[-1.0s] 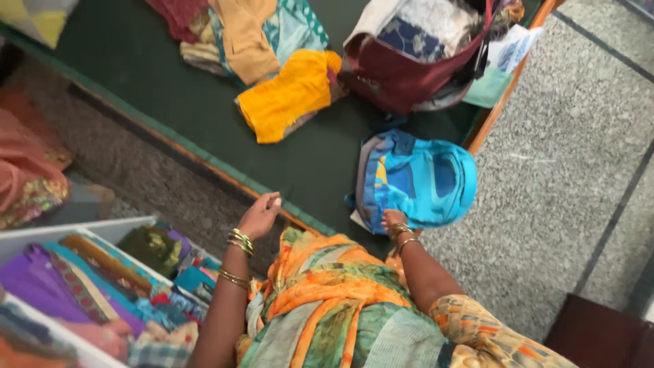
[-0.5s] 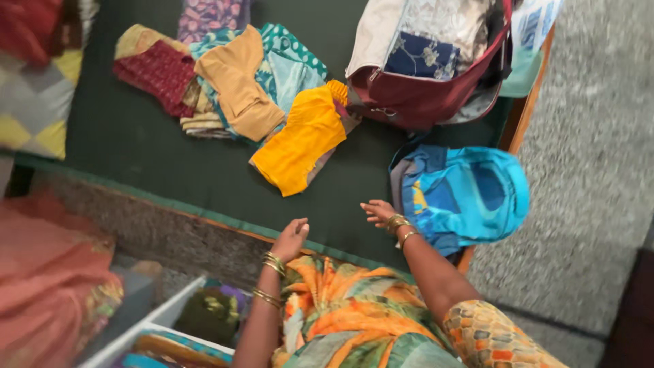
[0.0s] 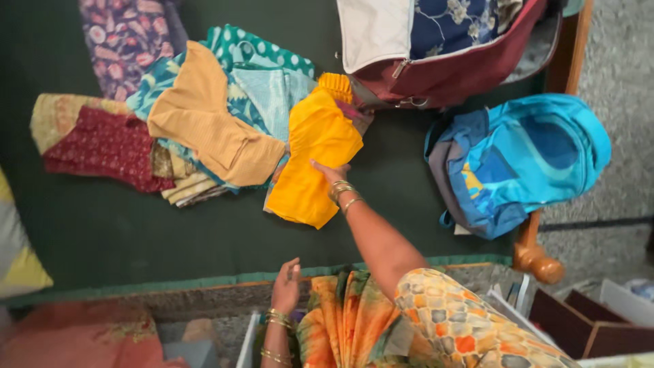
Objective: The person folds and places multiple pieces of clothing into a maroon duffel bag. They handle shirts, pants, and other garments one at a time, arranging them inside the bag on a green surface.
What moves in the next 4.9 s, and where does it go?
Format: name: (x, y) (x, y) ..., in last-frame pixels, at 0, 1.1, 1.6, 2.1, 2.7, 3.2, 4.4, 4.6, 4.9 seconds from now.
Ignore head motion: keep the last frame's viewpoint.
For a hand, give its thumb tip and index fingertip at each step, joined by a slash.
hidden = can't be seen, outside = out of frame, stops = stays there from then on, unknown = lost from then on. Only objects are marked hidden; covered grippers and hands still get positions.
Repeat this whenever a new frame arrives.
folded yellow clothing bundle: (316, 153) (378, 229) (481, 236) (528, 248) (590, 246) (547, 152) (411, 182) (408, 174) (410, 161)
maroon duffel bag: (445, 41) (445, 41) (378, 52) (387, 116) (400, 122) (396, 129) (409, 121) stops
left hand: (297, 266)/(296, 259) (325, 222)/(319, 216) (388, 108)/(373, 110) (385, 203)/(375, 206) (451, 179)/(419, 155) (425, 199)/(421, 178) (423, 234)/(411, 223) (445, 235)/(436, 217) (456, 225)/(446, 205)
right hand: (314, 163)/(341, 163) (385, 246)/(382, 235) (482, 259)/(477, 242) (517, 257)/(514, 239) (574, 255)/(575, 234) (555, 201)/(535, 171) (445, 193)/(438, 185) (441, 179)/(439, 163) (436, 154)/(433, 141)

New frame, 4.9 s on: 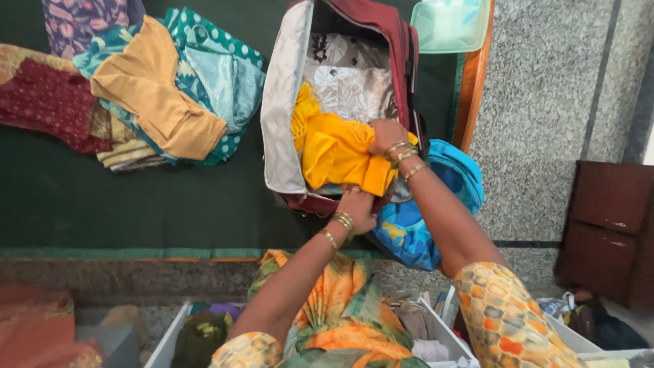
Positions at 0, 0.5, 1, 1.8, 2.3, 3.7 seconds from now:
folded yellow clothing bundle: (343, 149) (318, 124) (323, 128) (313, 126) (323, 126) (355, 129)
maroon duffel bag: (339, 107) (328, 112) (324, 128) stops
left hand: (374, 218)/(370, 197) (360, 227)/(365, 195) (315, 165)/(287, 174) (272, 148)/(250, 154) (308, 152)/(289, 103) (338, 167)/(319, 116)
right hand: (373, 144)/(374, 130) (353, 106)/(359, 96) (363, 110)/(374, 98) (360, 126)/(387, 114) (321, 154)/(364, 110) (346, 157)/(394, 126)

